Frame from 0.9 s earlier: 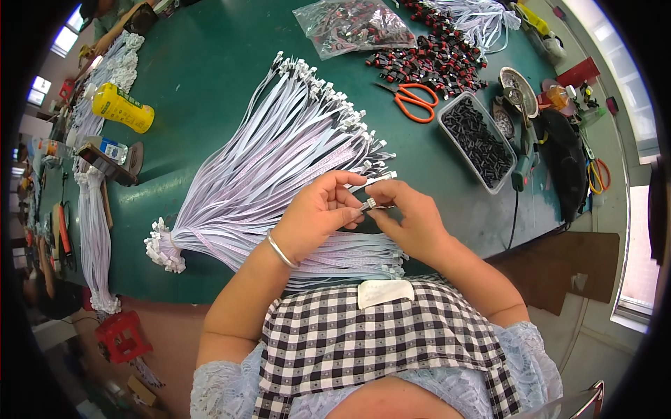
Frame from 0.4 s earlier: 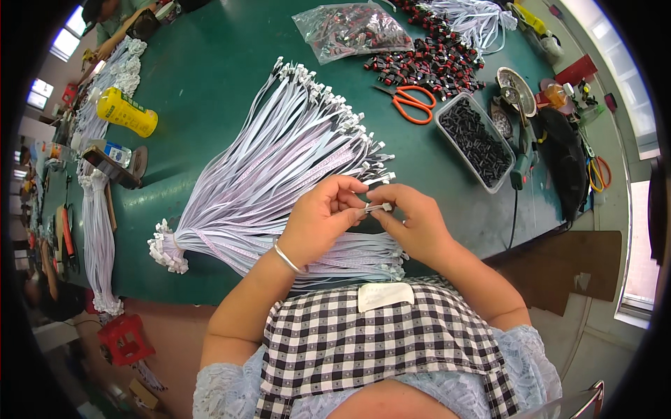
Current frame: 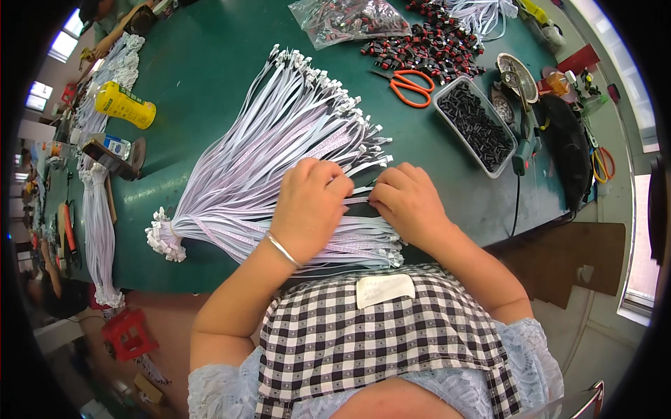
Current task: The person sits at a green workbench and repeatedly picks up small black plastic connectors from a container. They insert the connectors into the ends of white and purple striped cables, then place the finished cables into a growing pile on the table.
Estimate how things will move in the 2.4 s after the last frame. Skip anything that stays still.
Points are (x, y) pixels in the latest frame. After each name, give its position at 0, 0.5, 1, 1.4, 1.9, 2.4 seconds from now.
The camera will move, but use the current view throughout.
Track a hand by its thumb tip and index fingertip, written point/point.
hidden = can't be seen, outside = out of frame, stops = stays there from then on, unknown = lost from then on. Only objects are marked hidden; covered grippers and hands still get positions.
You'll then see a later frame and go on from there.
white and purple striped cable: (354, 196) (337, 154) (341, 160) (342, 166) hidden hidden
white and purple striped cable: hidden hidden hidden (359, 210) (371, 187) (369, 209)
left hand: (337, 205)/(348, 192) (311, 162)/(318, 157) (322, 181)/(326, 175) (349, 217)/(348, 206) (371, 191)/(371, 187) (375, 214)/(374, 204)
right hand: (377, 203)/(377, 200) (366, 151)/(366, 150) (379, 236)/(374, 226) (382, 265)/(371, 257) (481, 147)/(479, 133) (479, 144)/(479, 135)

